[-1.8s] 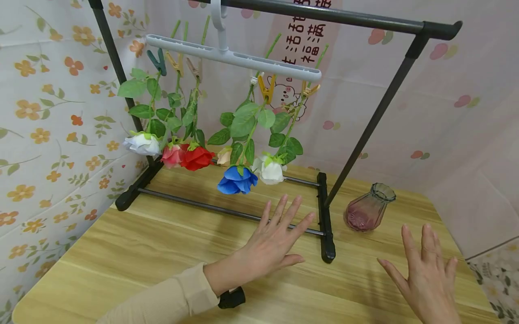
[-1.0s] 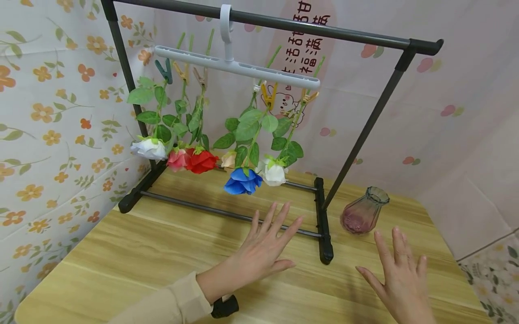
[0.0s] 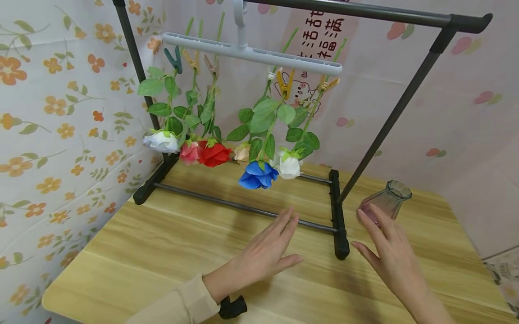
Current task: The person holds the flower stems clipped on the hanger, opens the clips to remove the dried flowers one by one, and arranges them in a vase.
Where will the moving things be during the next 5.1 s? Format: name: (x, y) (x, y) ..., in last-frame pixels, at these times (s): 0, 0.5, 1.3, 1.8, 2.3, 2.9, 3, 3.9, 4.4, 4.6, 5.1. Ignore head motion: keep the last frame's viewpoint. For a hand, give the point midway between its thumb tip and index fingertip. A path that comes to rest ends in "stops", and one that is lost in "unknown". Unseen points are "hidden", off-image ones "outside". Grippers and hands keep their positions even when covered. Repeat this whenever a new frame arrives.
white rose with leafy stem: (302, 141) (302, 141) (302, 141) (302, 141) (302, 141) (312, 132) (313, 132) (299, 142) (295, 146) (295, 147) (292, 142)
left hand: (304, 237) (308, 213) (304, 150) (302, 138) (295, 128) (304, 129) (306, 130) (296, 134) (298, 144) (296, 145) (294, 139)
right hand: (360, 230) (349, 200) (339, 150) (333, 131) (325, 115) (321, 108) (320, 107) (314, 98) (319, 86) (324, 83) (328, 75)

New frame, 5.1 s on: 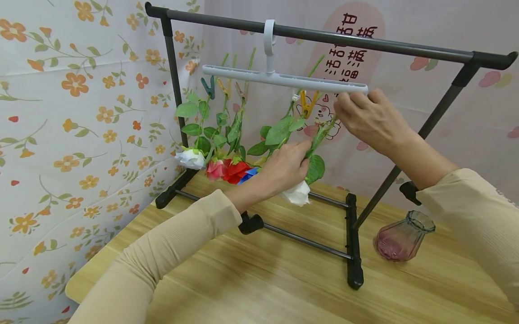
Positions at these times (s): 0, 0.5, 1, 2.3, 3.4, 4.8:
white rose with leafy stem: (311, 157) (307, 154) (306, 155) (310, 155) (307, 158) (310, 169)
left hand: (312, 156) (307, 158) (309, 157) (315, 152) (307, 162) (309, 173)
right hand: (348, 99) (347, 100) (344, 103) (341, 105) (349, 108) (339, 140)

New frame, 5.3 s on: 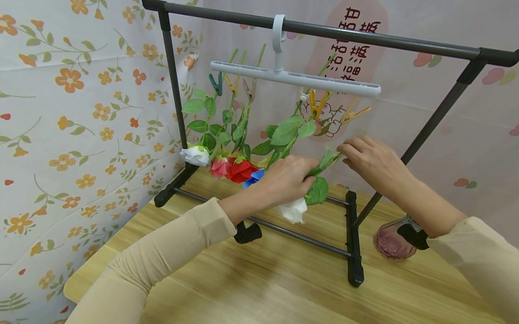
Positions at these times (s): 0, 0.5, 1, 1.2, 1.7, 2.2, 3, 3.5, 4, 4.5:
white rose with leafy stem: (315, 176) (317, 180) (319, 182) (319, 183) (318, 186) (318, 190) (317, 194) (318, 199) (323, 203) (330, 203)
left hand: (313, 179) (319, 182) (322, 186) (321, 186) (321, 189) (321, 192) (324, 189) (328, 193) (328, 187) (315, 169)
right hand: (345, 155) (349, 160) (349, 167) (352, 170) (355, 177) (357, 182) (355, 188) (360, 199) (370, 206) (384, 210)

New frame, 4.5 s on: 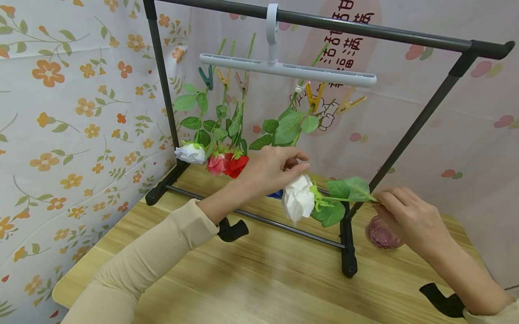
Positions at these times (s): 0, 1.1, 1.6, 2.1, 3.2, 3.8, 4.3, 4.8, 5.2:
white rose with leafy stem: (326, 198) (391, 166) (426, 158) (469, 147) (496, 156) (483, 162) (469, 168) (446, 170) (436, 170)
blue rose with leafy stem: (290, 141) (290, 141) (290, 141) (290, 141) (290, 141) (290, 141) (324, 144) stops
left hand: (311, 165) (296, 146) (302, 147) (307, 129) (311, 133) (321, 145) (318, 153) stops
right hand: (379, 203) (425, 195) (446, 192) (465, 191) (460, 184) (451, 193) (441, 198) (427, 202) (421, 203)

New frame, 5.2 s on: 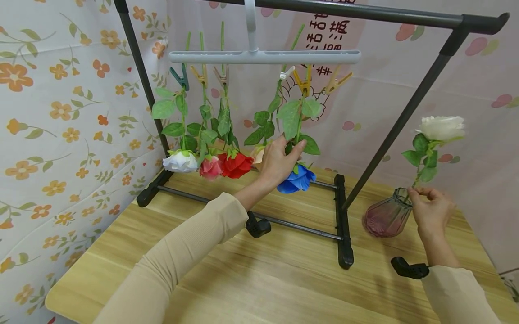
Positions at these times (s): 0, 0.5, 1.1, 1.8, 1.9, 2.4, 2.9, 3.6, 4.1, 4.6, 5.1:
white rose with leafy stem: (427, 157) (407, 158) (399, 157) (395, 157) (396, 157) (392, 149) stops
blue rose with leafy stem: (298, 140) (297, 140) (296, 140) (292, 140) (292, 140) (288, 140) (283, 142) (273, 141) (264, 141) stops
left hand: (306, 143) (306, 144) (306, 144) (302, 143) (302, 143) (299, 144) (294, 147) (284, 147) (279, 149) (277, 149) (279, 142)
right hand: (416, 191) (409, 193) (407, 195) (408, 194) (411, 193) (428, 187) (404, 164) (339, 127) (321, 109) (311, 98) (304, 78)

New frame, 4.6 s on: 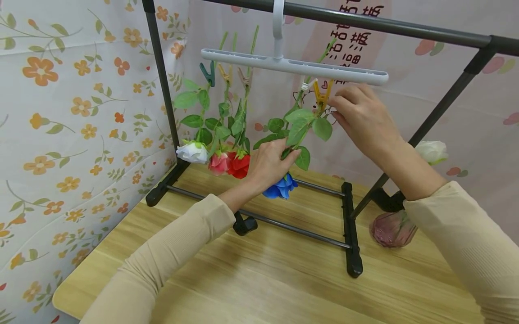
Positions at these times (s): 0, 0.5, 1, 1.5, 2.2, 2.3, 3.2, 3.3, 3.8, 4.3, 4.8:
blue rose with leafy stem: (293, 148) (291, 147) (288, 144) (286, 144) (286, 142) (286, 142) (285, 146) (285, 147) (287, 149) (288, 157) (286, 169)
yellow clothespin: (322, 95) (320, 92) hidden hidden hidden hidden hidden hidden (335, 92) stops
left hand: (295, 156) (297, 148) (294, 144) (293, 143) (294, 142) (295, 143) (292, 150) (294, 151) (291, 159) (293, 162) (298, 157)
right hand: (334, 107) (328, 87) (325, 90) (323, 91) (327, 94) (327, 93) (330, 97) (332, 101) (326, 129) (322, 145) (324, 162)

